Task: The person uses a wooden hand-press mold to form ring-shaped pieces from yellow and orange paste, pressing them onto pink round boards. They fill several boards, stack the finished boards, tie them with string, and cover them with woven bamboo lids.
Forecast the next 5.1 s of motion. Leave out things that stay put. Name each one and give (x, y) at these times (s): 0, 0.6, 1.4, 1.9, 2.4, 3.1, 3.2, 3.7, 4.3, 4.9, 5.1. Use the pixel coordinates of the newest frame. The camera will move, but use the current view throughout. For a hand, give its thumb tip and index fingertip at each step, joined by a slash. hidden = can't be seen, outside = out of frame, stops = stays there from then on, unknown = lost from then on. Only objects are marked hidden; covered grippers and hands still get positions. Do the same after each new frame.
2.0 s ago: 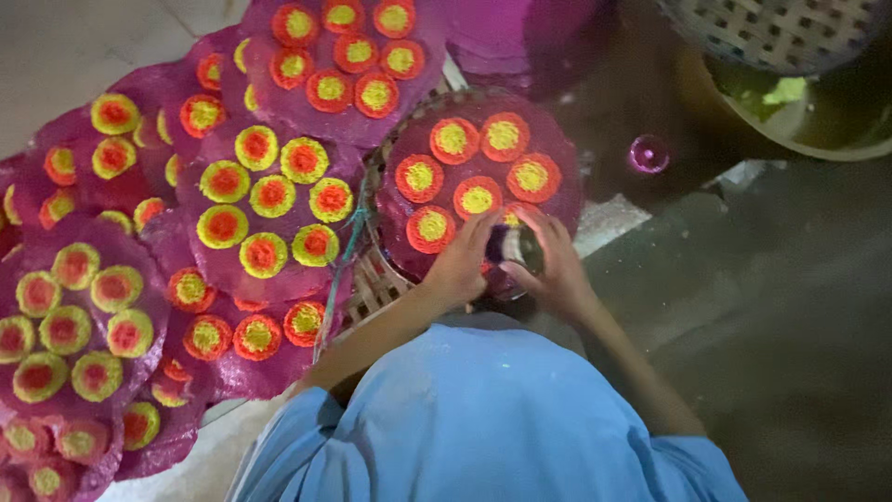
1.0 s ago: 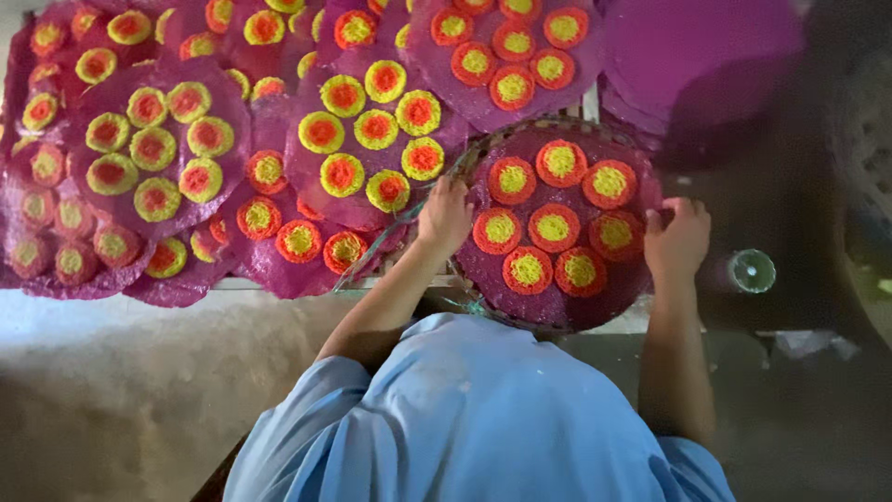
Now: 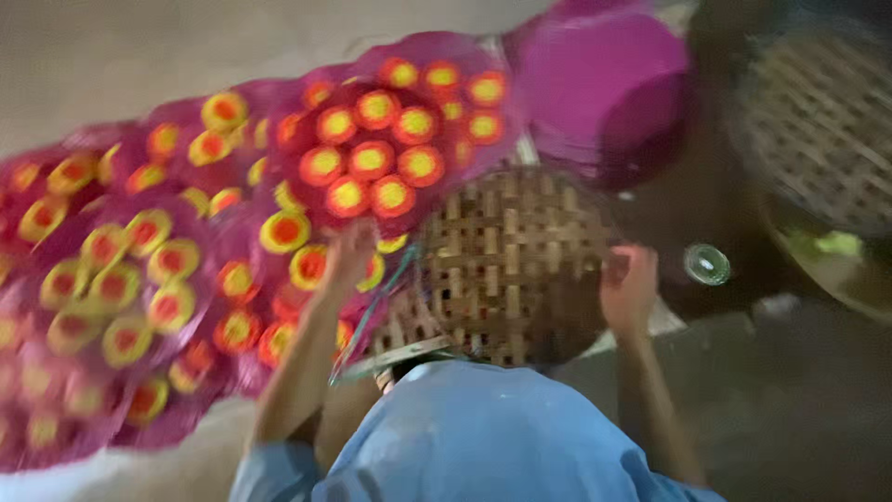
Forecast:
pink round sheet with orange rings: hidden (525, 269) (525, 269) (525, 269) (525, 269) (525, 269) (523, 261) (526, 258) (537, 263) (453, 107) (453, 107)
round woven bamboo tray: (516, 265) (566, 237) (798, 121) stops
green plastic cup: hidden (711, 272) (550, 189) (559, 333) (564, 327) hidden hidden hidden hidden hidden hidden
left hand: (372, 227)/(374, 223) (435, 255)/(432, 223) (453, 312)/(442, 270) (455, 317)/(436, 269) (543, 344)/(561, 278) (426, 300)/(413, 281) (433, 296)/(416, 276) (438, 276)/(430, 272) (473, 211)/(461, 193) (333, 42)/(335, 48) (366, 185)/(358, 185)
right hand: (603, 261)/(615, 251) (699, 283)/(693, 285) (533, 197)/(577, 160) (551, 342)/(563, 292) (548, 345)/(580, 298) (628, 245)/(655, 224) (604, 233)/(619, 218) (603, 212)/(611, 211) (623, 221)/(629, 220) outside (599, 130)/(597, 123)

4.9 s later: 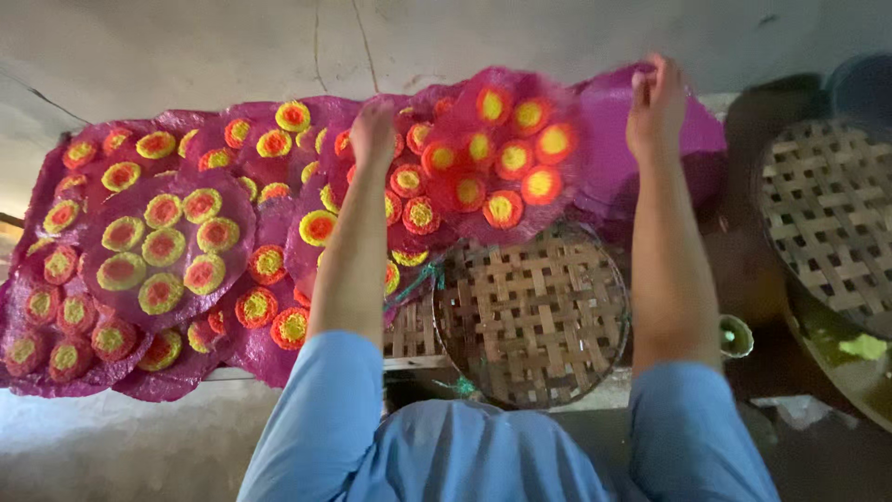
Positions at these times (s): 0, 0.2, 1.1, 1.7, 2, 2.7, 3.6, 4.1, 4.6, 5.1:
woven bamboo tray with green string: (530, 314) (530, 314) (517, 318) (547, 276) (637, 273) outside outside outside outside outside
stack of colorful plastic cups: (730, 336) (730, 336) (690, 323) (722, 439) outside outside outside outside stops
left hand: (400, 84)/(400, 88) (401, 210)/(394, 209) (438, 340)/(431, 313) (373, 296)/(403, 304) (481, 338)/(491, 293) (725, 316)/(708, 250) outside outside outside outside
right hand: (634, 60)/(649, 47) (623, 200)/(623, 194) (697, 325)/(694, 315) (772, 470)/(719, 390) outside outside outside/(871, 293) outside outside outside

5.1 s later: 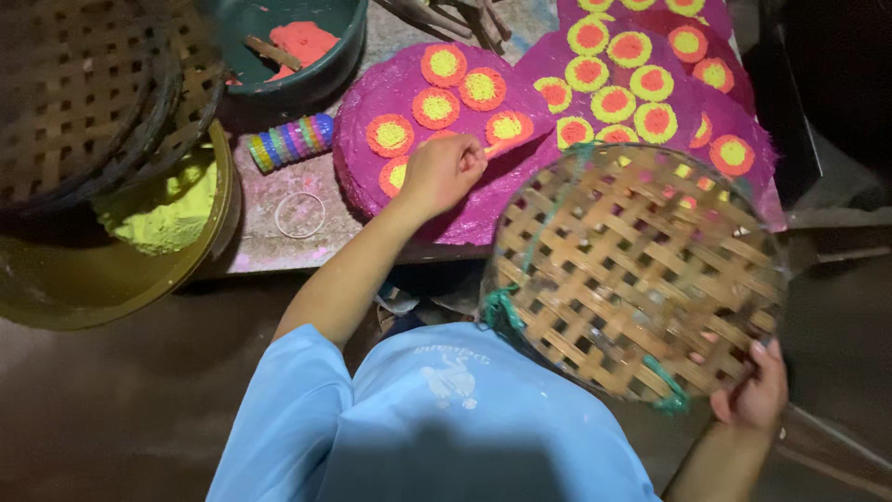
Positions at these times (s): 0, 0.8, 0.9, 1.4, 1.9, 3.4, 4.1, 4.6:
woven bamboo tray with green string: (634, 272) (461, 173) (462, 167) (451, 144) (456, 160) (437, 126) stops
pink round sheet with orange rings: (439, 119) (457, 166) (456, 159) (442, 129) stops
stack of colorful plastic cups: (293, 142) (293, 142) (293, 142) (293, 142) (293, 142) (293, 142) (311, 132) (312, 122)
left hand: (483, 168)/(477, 165) (527, 247)/(523, 235) (520, 254)/(518, 239) (340, 170)/(336, 162) (366, 206)/(367, 189) (302, 267)/(275, 249) (319, 151)/(294, 146) (367, 155)/(330, 123)
right hand: (754, 346)/(738, 324) (549, 234)/(554, 201) (548, 231)/(554, 199) (534, 201)/(539, 174) (536, 219)/(539, 190) (547, 213)/(540, 204) (585, 183)/(583, 173) (433, 133)/(427, 112)

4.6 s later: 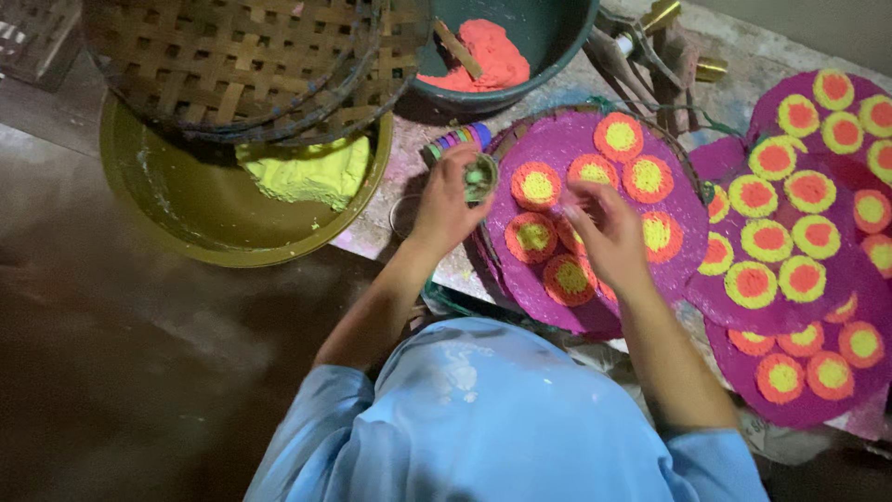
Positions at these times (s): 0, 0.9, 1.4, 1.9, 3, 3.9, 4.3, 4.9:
round woven bamboo tray: (226, 39) (226, 39) (226, 39) (226, 39) (617, 189) (585, 227) stops
green plastic cup: (478, 177) (576, 123) (700, 210) (706, 187) hidden hidden hidden hidden
dark blue plastic cup: hidden (523, 296) (529, 294) (540, 269) hidden hidden hidden hidden
left hand: (490, 196)/(473, 156) (524, 331)/(535, 252) (529, 334)/(539, 252) (250, 108)/(184, 85) (466, 206)/(454, 160) (667, 202)/(682, 182) (702, 175)/(705, 165) (698, 135)/(697, 119)
right hand: (569, 209)/(572, 185) (593, 120)/(592, 106) (722, 211)/(729, 200) (504, 91)/(499, 76) (738, 279)/(762, 264) (855, 290)/(869, 291) (839, 259)/(849, 267) (827, 262)/(836, 265)

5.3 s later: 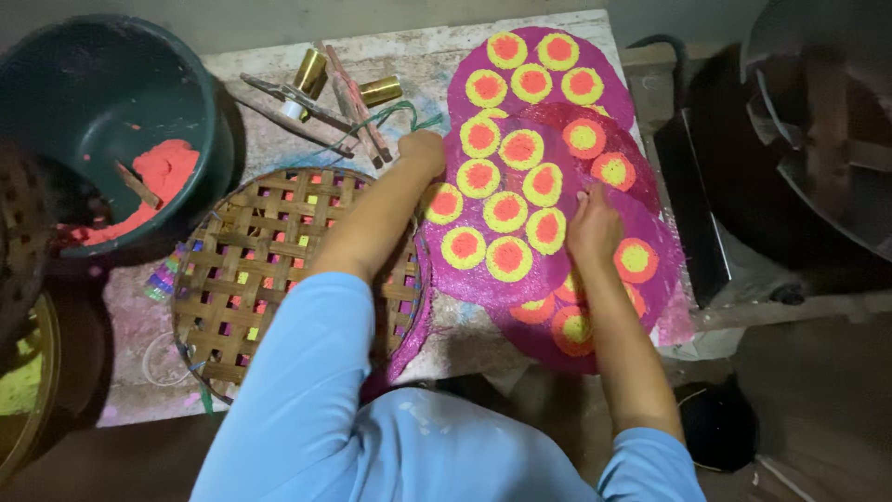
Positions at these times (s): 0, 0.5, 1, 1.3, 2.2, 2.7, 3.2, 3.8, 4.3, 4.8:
pink round sheet with yellow rings: (502, 209) (585, 179) (415, 210) (328, 240) (333, 235) stops
stack of colorful plastic cups: (166, 275) (166, 275) hidden hidden (217, 240) (191, 241) stops
light green plastic cup: hidden hidden hidden hidden hidden (275, 310) (338, 323) (428, 165) stops
blue-violet plastic cup: hidden hidden hidden hidden hidden hidden (230, 243) (211, 232) stops
left hand: (437, 157)/(434, 149) (497, 88)/(499, 79) (292, 163)/(283, 125) (221, 255)/(212, 218) (225, 260)/(187, 237) (287, 340)/(202, 267) (264, 253)/(166, 212) (306, 360)/(275, 294) (16, 311)/outside outside
right hand: (581, 196)/(586, 193) (721, 132)/(715, 132) (568, 93)/(560, 92) (411, 135)/(415, 134) (450, 190)/(448, 184) (286, 294)/(276, 281) (340, 308)/(333, 297) (457, 141)/(455, 122) (348, 167)/(344, 159) (294, 184)/(291, 176)

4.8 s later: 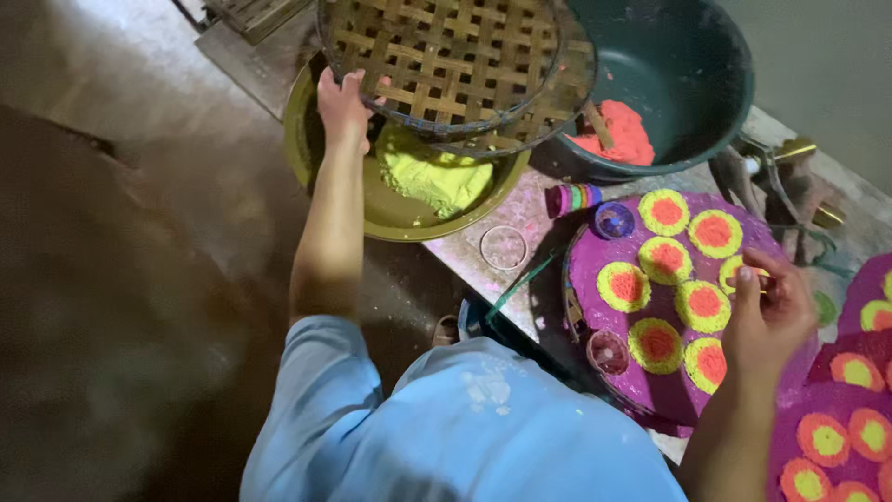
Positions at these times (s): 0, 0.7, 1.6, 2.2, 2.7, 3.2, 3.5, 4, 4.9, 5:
round woven bamboo tray: (439, 49) (695, 323) (674, 343) (674, 343) (674, 343) (674, 343) (674, 343) hidden hidden hidden
pink round sheet with orange rings: (843, 460) (843, 460) (843, 460) outside outside outside (767, 341) (739, 338) stops
stack of colorful plastic cups: (573, 198) (573, 198) hidden hidden hidden hidden hidden (583, 220) (654, 319) (644, 328)
left hand: (354, 70)/(346, 59) (563, 267)/(569, 239) (749, 389)/(783, 367) (801, 457)/(805, 408) (850, 454)/(840, 433) (871, 272)/(843, 262) (657, 224)/(651, 220) (564, 236)/(565, 211) (638, 347)/(684, 252) (633, 357)/(659, 252)
right hand: (746, 269)/(746, 260) (812, 435)/(824, 415) outside outside outside outside outside (880, 403)/outside (675, 326)/(677, 307) (662, 320)/(665, 309)

